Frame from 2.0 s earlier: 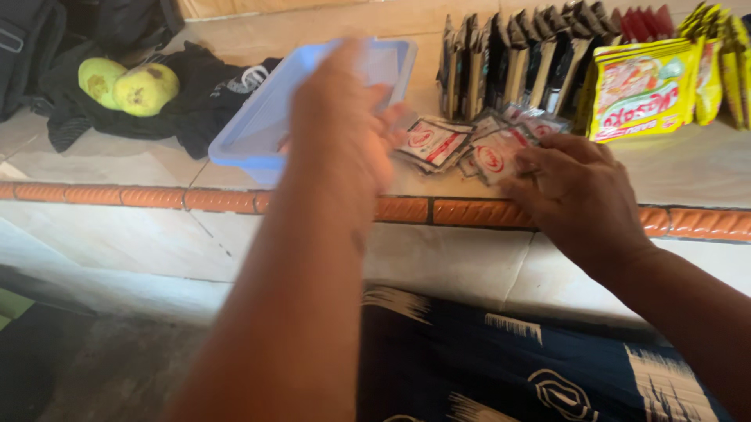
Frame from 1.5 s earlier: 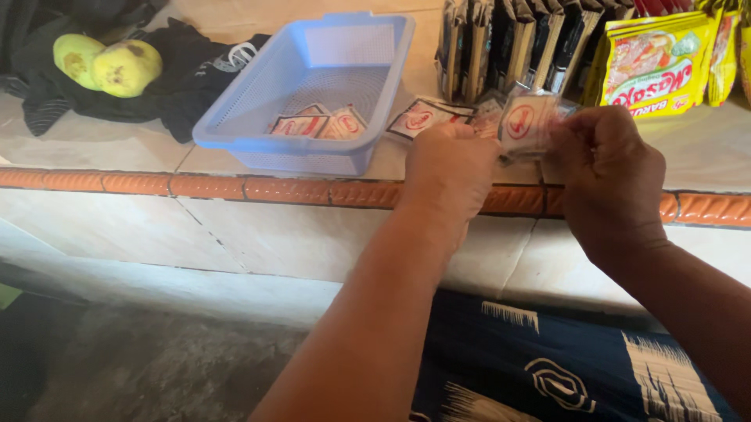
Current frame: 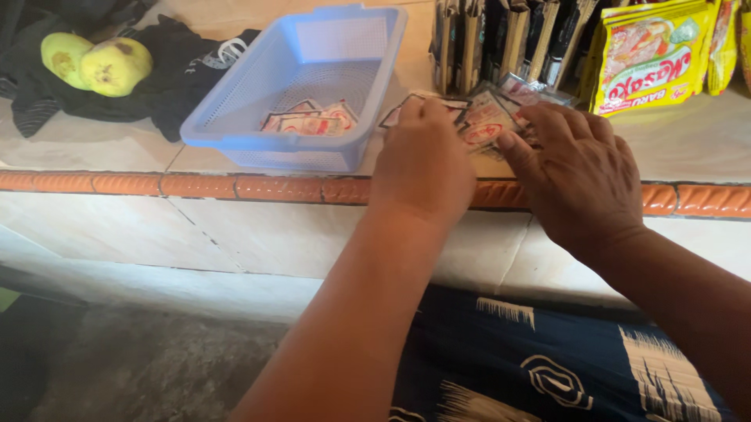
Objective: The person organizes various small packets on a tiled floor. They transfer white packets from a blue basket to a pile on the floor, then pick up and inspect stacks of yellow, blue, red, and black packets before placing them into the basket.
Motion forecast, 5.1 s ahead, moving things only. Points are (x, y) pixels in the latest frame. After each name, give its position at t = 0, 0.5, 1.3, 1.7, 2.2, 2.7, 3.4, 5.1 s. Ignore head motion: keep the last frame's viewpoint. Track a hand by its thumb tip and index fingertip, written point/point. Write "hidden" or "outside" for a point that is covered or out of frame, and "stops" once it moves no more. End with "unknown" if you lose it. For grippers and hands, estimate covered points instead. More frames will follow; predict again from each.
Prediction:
white and red sachet: (405, 113) (433, 107) (347, 104) (293, 102) stops
white and red sachet: (483, 121) (461, 117) (455, 121) (455, 121) (450, 117) (464, 125) hidden hidden
left hand: (453, 139)/(437, 117) (451, 135)/(442, 144) outside/(341, 12) (420, 61)/(420, 49) (475, 155)/(455, 150) (448, 108)/(445, 118) (302, 5)/(297, 11) (326, 29)/(324, 32)
right hand: (505, 141)/(528, 112) (499, 143)/(525, 116) (498, 150)/(523, 115) (492, 153)/(522, 120) (491, 152)/(523, 118) (488, 153)/(524, 109) stops

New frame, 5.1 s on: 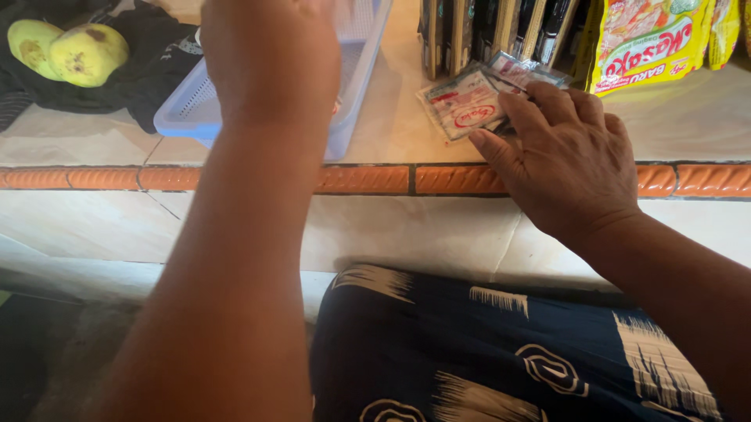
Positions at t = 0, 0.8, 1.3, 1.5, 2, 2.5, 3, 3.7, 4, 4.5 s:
white and red sachet: (462, 104) (470, 109) (467, 91) (419, 88) (310, 80) stops
white and red sachet: hidden hidden (481, 102) (481, 102) (481, 102) (467, 100) (480, 97) (516, 75) (504, 84) (467, 103)
left hand: (298, 2)/(297, 6) (460, 132)/(449, 136) (445, 112)/(435, 98) (418, 12)/(408, 20) (420, 68)/(428, 48) (478, 129)/(459, 100) (478, 133)/(461, 94) (498, 118)/(482, 79) (487, 123)/(469, 86) (470, 128)/(455, 104)
right hand: (478, 141)/(509, 93) (482, 139)/(518, 91) (476, 138)/(525, 81) (473, 146)/(520, 85) (479, 137)/(519, 86) (485, 139)/(513, 84) (489, 138)/(516, 81) (509, 140)/(532, 74) (505, 144)/(527, 70) (493, 138)/(510, 80)

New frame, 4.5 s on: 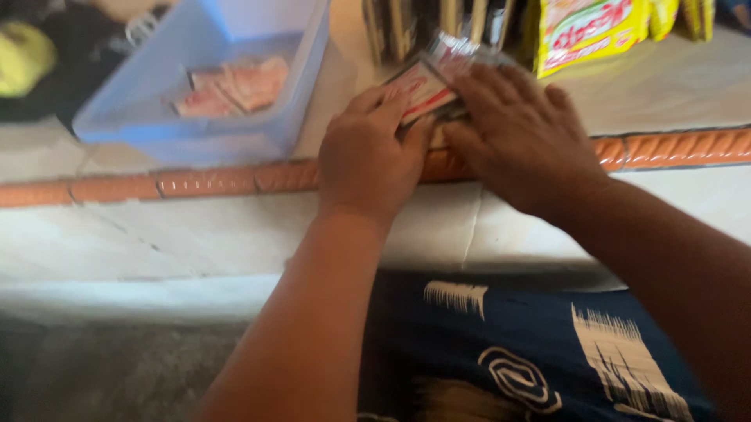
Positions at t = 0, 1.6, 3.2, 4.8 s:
white and red sachet: (418, 91) (249, 83) hidden hidden
left hand: (426, 119)/(409, 94) (418, 73)/(422, 59) (464, 105)/(448, 93) (361, 73)/(326, 60)
right hand: (451, 128)/(465, 67) (448, 134)/(485, 69) (479, 123)/(485, 46) (452, 106)/(474, 99)

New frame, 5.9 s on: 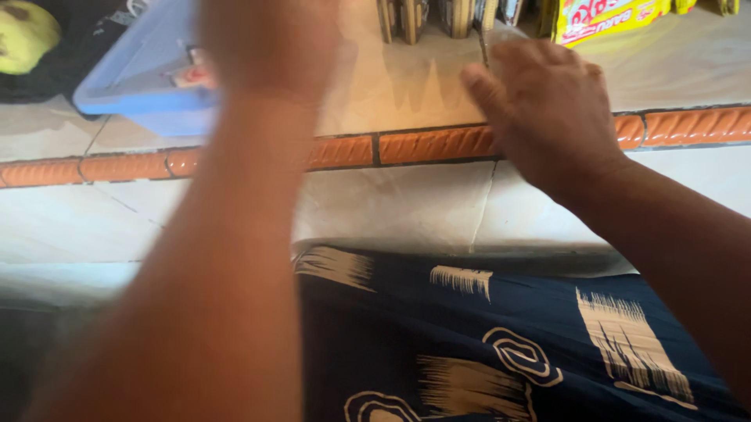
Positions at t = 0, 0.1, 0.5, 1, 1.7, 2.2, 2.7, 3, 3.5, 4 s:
bunch of yellow Masako packets: (610, 16) (610, 16) (575, 19) (561, 13) (512, 44) (508, 68) (533, 128) (519, 161) (529, 148) (524, 137)
right hand: (476, 75)/(498, 56) (497, 57)/(513, 33) (566, 21)/(587, 7) (549, 40)/(556, 19) (529, 66)/(554, 16) (545, 63)/(536, 41) (634, 43)/(578, 40) (573, 110)/(543, 91) (599, 129)/(572, 94) (609, 84)/(616, 68)

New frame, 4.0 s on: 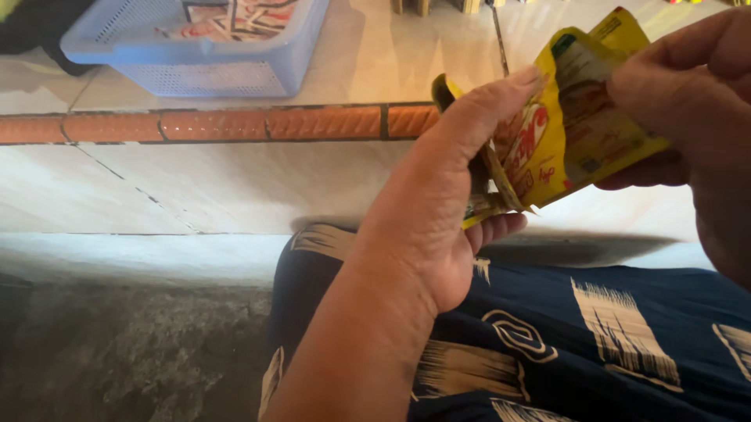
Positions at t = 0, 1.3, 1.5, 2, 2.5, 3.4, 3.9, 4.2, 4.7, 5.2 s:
bunch of yellow Masako packets: (552, 123) (519, 115) (510, 128) (498, 121) outside (169, 70) (201, 78) (198, 84) (144, 71) (144, 71)
left hand: (519, 78)/(530, 113) (451, 80)/(474, 88) (423, 87)/(465, 92) (498, 122)/(515, 113) (347, 25)/outside (127, 81)/(156, 31) (164, 95)/(197, 84) (162, 72)/(200, 41) (487, 17)/outside (688, 74)/(663, 51)
right hand: (634, 76)/(638, 62) (581, 130)/(543, 102) (582, 137)/(563, 99) (507, 209)/(510, 108) (495, 201)/(483, 135) (521, 209)/(518, 165) (636, 142)/(643, 107) (633, 149)/(633, 122) outside outside

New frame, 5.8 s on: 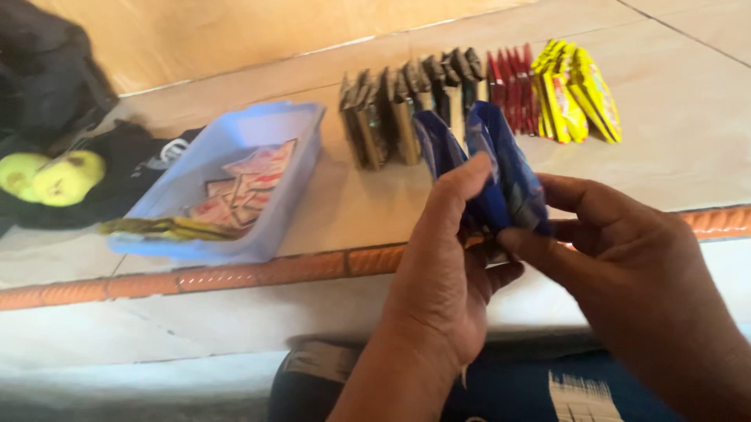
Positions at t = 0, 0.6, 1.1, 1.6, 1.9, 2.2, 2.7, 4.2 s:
bunch of blue packets: (483, 170) (441, 206) (448, 213) (479, 192) (464, 197) (424, 189) (322, 115) (173, 185)
left hand: (479, 171)/(499, 183) (370, 191)/(408, 182) (384, 211)/(425, 215) (378, 206)/(427, 203) (394, 193)/(435, 203) (477, 209)/(466, 193) (295, 145)/(283, 128) (142, 184)/(81, 191)
right hand: (524, 235)/(521, 199) (500, 227)/(494, 177) (497, 230)/(489, 190) (546, 184)/(549, 177) (498, 224)/(553, 164) (476, 257)/(495, 196) (418, 303)/(438, 189) (445, 320)/(440, 277)

